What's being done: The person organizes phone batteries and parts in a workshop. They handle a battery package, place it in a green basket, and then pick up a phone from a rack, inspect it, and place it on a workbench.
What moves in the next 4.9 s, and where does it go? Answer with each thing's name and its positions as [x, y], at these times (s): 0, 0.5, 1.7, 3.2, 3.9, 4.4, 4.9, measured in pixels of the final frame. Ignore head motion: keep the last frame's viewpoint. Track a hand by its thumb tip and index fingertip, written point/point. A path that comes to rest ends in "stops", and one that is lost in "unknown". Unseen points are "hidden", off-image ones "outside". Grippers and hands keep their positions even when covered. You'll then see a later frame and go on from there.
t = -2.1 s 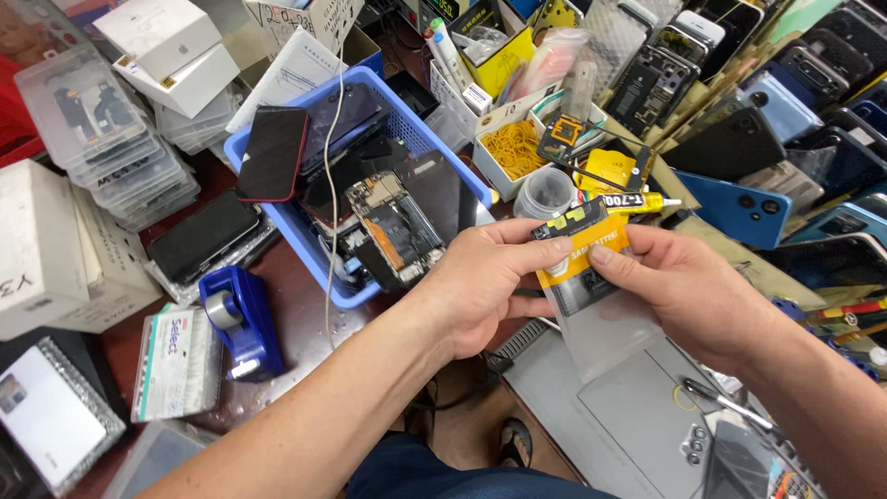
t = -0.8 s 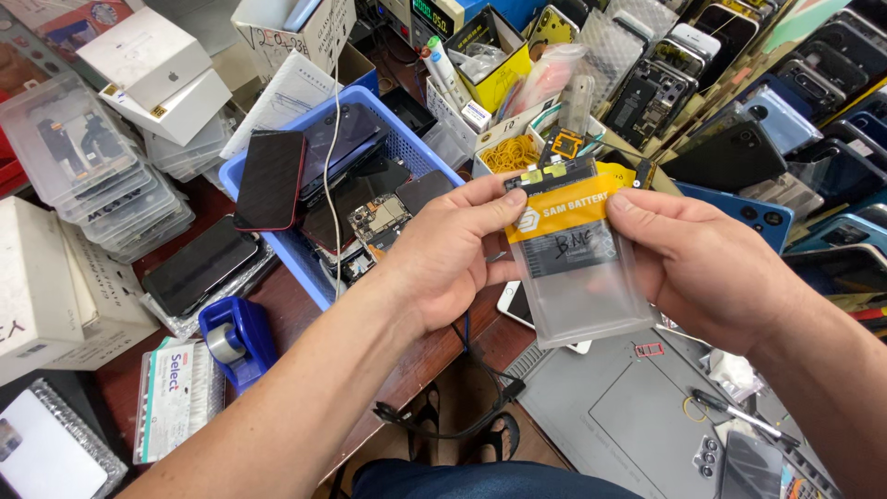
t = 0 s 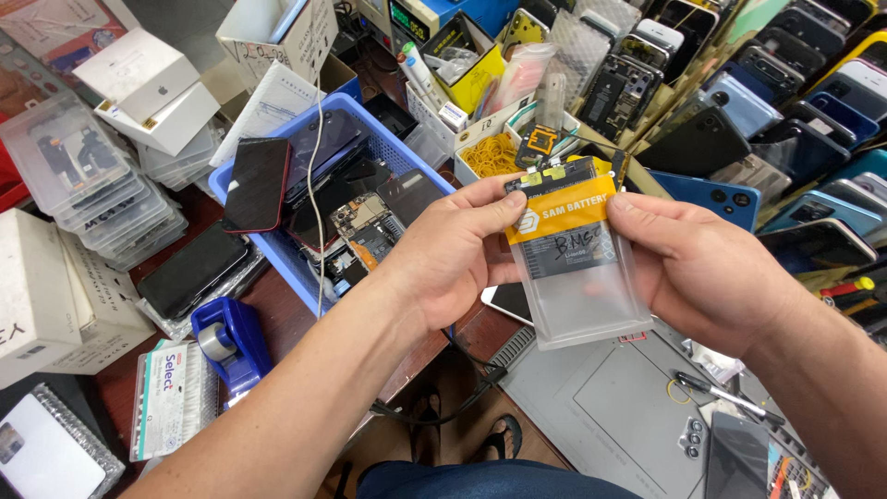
orange-topped battery pouch marked BM: [572, 255] [615, 261] [746, 328] hidden hidden hidden hidden
left hand: [520, 195]/[539, 186] [573, 194]/[597, 186] [740, 237]/[763, 245] unknown
right hand: [625, 200]/[574, 214] [679, 214]/[616, 219] [853, 303]/[763, 281] unknown

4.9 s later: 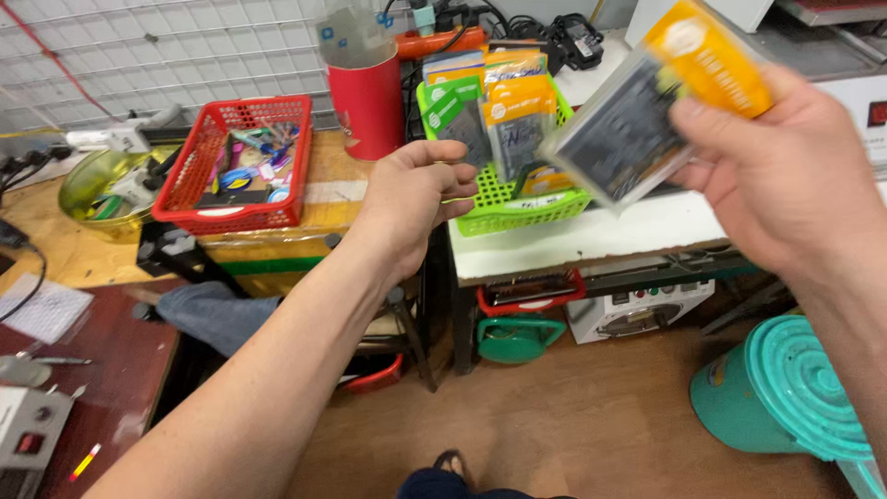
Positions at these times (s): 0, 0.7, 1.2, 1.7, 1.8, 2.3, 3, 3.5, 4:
orange-topped battery pouch marked BM: [654, 108] [583, 156] stops
orange-topped battery pouch marked N: [520, 128] [549, 141] [554, 182] [554, 182] [554, 182] [554, 182] hidden hidden hidden
orange-topped pouch with black battery: hidden hidden [585, 72] [596, 69] [605, 63] [613, 92] stops
orange-topped pouch with blue battery: hidden hidden hidden [541, 87] [541, 87] [542, 125] [562, 138] [567, 137] [564, 147]
left hand: [454, 174]/[459, 152] [531, 129]/[519, 129] [512, 138]/[501, 127] [504, 145]/[511, 139] [521, 147]/[523, 138] [512, 137]/[507, 131] [513, 143]/[527, 147] [557, 105]/[561, 117] [549, 129]/[544, 137]
right hand: [684, 107]/[675, 73] [598, 98]/[583, 96] [598, 96]/[582, 87] [573, 111]/[572, 95] [572, 107]/[570, 90] [585, 98]/[574, 95] [587, 120]/[585, 119] [585, 125]/[582, 111] [594, 126]/[594, 108]

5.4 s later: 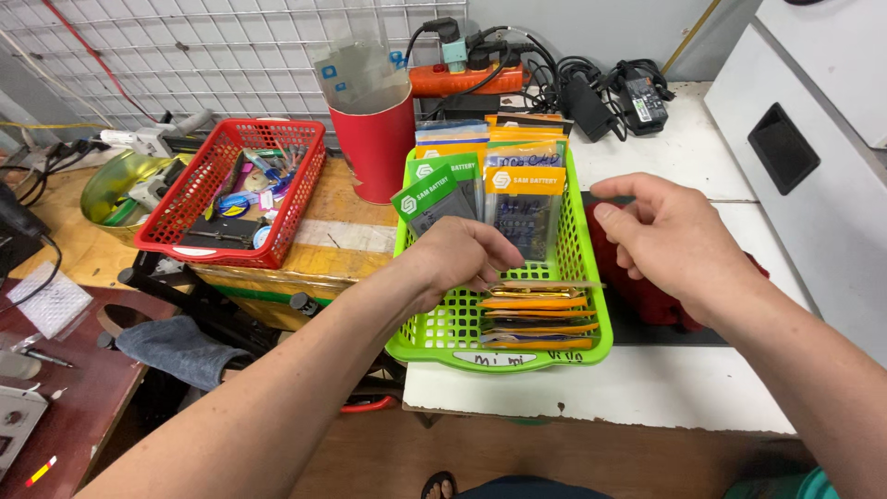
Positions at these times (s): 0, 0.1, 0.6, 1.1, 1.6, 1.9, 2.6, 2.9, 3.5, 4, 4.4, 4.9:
orange-topped pouch with dark battery: [523, 212] [523, 212] [525, 228] [531, 258] [527, 278] [527, 278] [527, 278] hidden hidden hidden hidden hidden
clear DC Battery pouch with blue label: [524, 155] [524, 155] [524, 155] [519, 204] [512, 215] [520, 218] [522, 230] [523, 269] [523, 269] [523, 269] hidden hidden
orange-topped battery pouch marked BN: hidden hidden hidden hidden [516, 160] [516, 160] [516, 160] [516, 160] [517, 194] [522, 208] [526, 260] [523, 266]
green-topped Oppo battery pouch: hidden hidden hidden hidden hidden hidden hidden hidden hidden [522, 160] [523, 192] [519, 193]
left hand: [485, 263]/[515, 261] [484, 239]/[503, 229] [500, 246]/[502, 230] [482, 223]/[473, 199] [492, 233]/[472, 214] [496, 243]/[484, 235] [479, 186]/[481, 211] [474, 190]/[474, 198] [502, 192]/[480, 182] [502, 223]/[482, 217] [479, 199]/[481, 174] [480, 201]/[487, 185]
right hand: [595, 217]/[583, 212] [587, 220]/[576, 220] [574, 231]/[570, 213] [569, 245]/[557, 237] [568, 238]/[559, 223] [570, 235]/[569, 208] [576, 236]/[565, 212] [578, 231]/[557, 232] [570, 232]/[555, 236] [563, 226]/[561, 191] [547, 265]/[539, 257] [550, 174]/[564, 149]

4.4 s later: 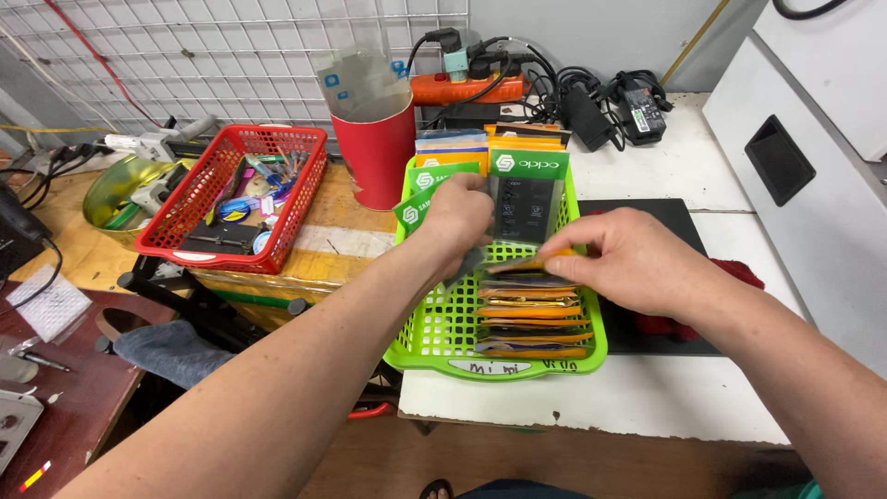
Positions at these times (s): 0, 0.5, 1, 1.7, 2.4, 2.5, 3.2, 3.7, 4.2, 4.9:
green-topped Oppo battery pouch: [525, 198] [521, 199] [528, 253] [518, 260] [518, 260] [518, 260] [518, 260] hidden hidden hidden
orange-topped pouch with silver battery: [527, 143] [527, 143] [527, 143] [520, 190] [518, 246] [517, 244] [526, 245] [525, 257] hidden hidden
orange-topped pouch with black battery: hidden hidden hidden hidden [522, 185] [522, 185] [516, 213] [518, 239] [528, 245] [530, 248]
orange-topped pouch with handwritten battery: hidden hidden hidden hidden hidden hidden [519, 173] [519, 173] [518, 190] [528, 235]
left hand: [482, 204]/[484, 179] [482, 206]/[490, 190] [481, 193]/[483, 167] [488, 180]/[485, 153] [482, 219]/[489, 198] [475, 213]/[478, 189] [517, 246]/[473, 171] [513, 250]/[502, 231] [521, 256]/[505, 249] [498, 241]/[500, 228]
right hand: [548, 271]/[541, 262] [552, 181]/[566, 155] [549, 261]/[550, 262] [536, 188]/[546, 163] [564, 182]/[558, 168] [564, 178]/[563, 156] [540, 220]/[544, 213] [559, 160]/[557, 138] [547, 173]/[551, 160] [561, 168]/[554, 149]

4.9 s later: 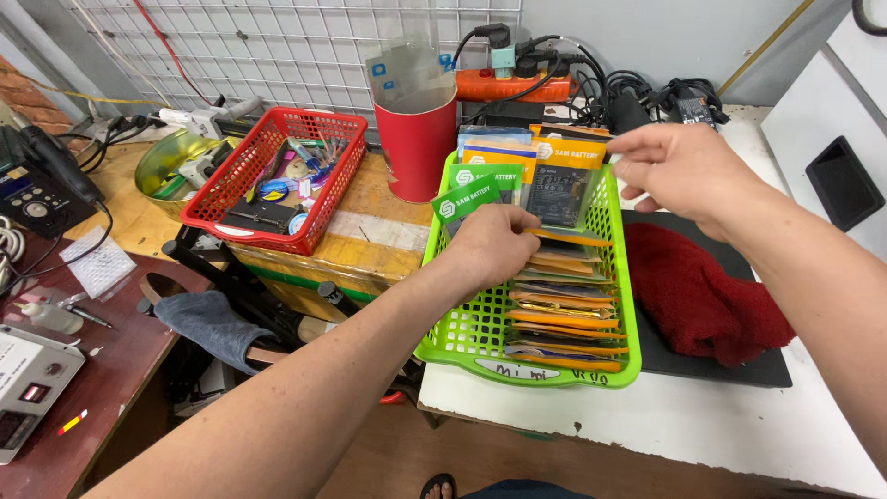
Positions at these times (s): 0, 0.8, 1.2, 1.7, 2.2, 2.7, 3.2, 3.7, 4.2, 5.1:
orange-topped pouch with black battery: [564, 182] [569, 227] [574, 235] [573, 245] hidden hidden hidden hidden hidden hidden
black-topped battery pouch: [574, 130] [574, 130] [568, 175] [564, 198] [575, 238] [570, 235] hidden hidden hidden hidden
orange-topped pouch with black battery: hidden hidden hidden [569, 160] [569, 160] [569, 189] [575, 228] [569, 224] hidden hidden
orange-topped Mi battery pouch: hidden hidden hidden hidden hidden [572, 158] [572, 158] [564, 169] [548, 187] [548, 187]
green-topped Sam Battery pouch: [467, 207] [467, 207] [467, 207] [467, 207] [467, 207] [467, 207] [467, 207] [479, 231] [491, 254] [471, 260]
green-topped Sam Battery pouch: [488, 176] [488, 176] [488, 176] [488, 176] [488, 176] [488, 176] [488, 176] [488, 176] [488, 176] [483, 250]
orange-topped pouch with pale blue battery: hidden hidden hidden hidden hidden hidden [501, 161] [501, 161] [501, 161] [496, 190]
left hand: [533, 243]/[535, 229] [547, 244]/[534, 175] [547, 244]/[545, 224] [547, 248]/[514, 170] [552, 247]/[543, 223] [551, 246]/[517, 176] [550, 246]/[537, 213] [450, 196]/[447, 174] [474, 254]/[473, 248] [472, 265]/[463, 230]
right hand: [607, 172]/[601, 152] [592, 235]/[590, 228] [614, 156]/[617, 126] [610, 193]/[602, 191] [623, 147]/[619, 127] [607, 192]/[601, 186] [618, 158]/[618, 135] [591, 150]/[597, 133] [552, 163]/[537, 145] [545, 185]/[528, 176]

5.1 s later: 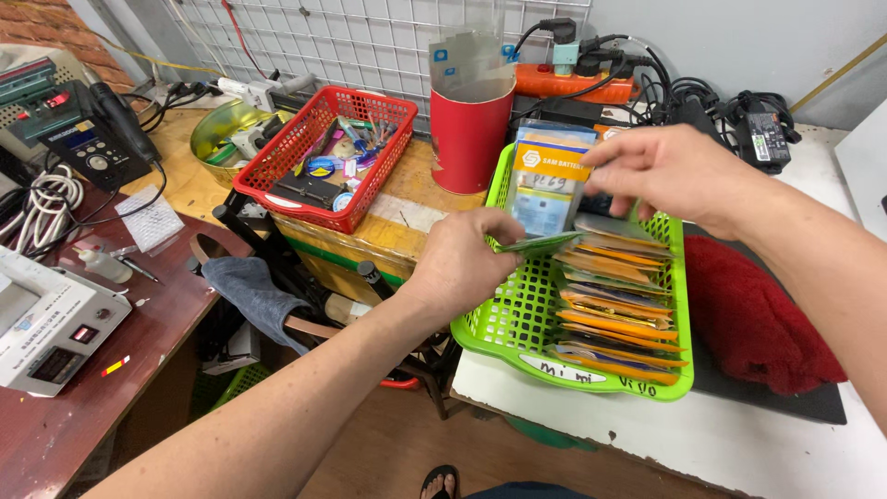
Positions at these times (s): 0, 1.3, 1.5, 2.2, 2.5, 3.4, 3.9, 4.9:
orange-topped Mi battery pouch: [607, 194] [607, 194] [607, 194] [607, 194] [607, 194] [607, 194] [607, 194] [632, 187]
green-topped Sam Battery pouch: [538, 247] [552, 230] [547, 226] [550, 225] [554, 232] [556, 228] [556, 230] [548, 199]
green-topped Sam Battery pouch: [541, 241] [558, 209] [552, 202] [553, 204] [557, 213] [559, 211] [559, 213] [551, 167]
orange-topped pouch with pale blue battery: [546, 187] [565, 202] [555, 194] [556, 200] hidden hidden hidden [554, 156]
blue-topped Sam Battery pouch: [554, 143] [557, 175] [555, 172] [554, 196] hidden hidden hidden [555, 150]
clear battery pouch with pale orange top: hidden [560, 145] [560, 145] [545, 174] [559, 209] hidden hidden hidden
pale blue pouch with white battery: hidden hidden hidden [553, 153] [553, 153] [550, 171] [557, 206] [556, 142]
left hand: [514, 259]/[509, 223] [536, 239]/[533, 210] [536, 234]/[520, 182] [541, 234]/[513, 150] [540, 239]/[532, 213] [544, 234]/[527, 177] [540, 241]/[536, 205] [588, 282]/[549, 257]
right hand: [597, 187]/[581, 177] [597, 188]/[589, 155] [585, 190]/[583, 169] [590, 187]/[569, 177] [609, 160]/[590, 133] [590, 157]/[596, 151] [609, 159]/[599, 123] [646, 195]/[649, 197]

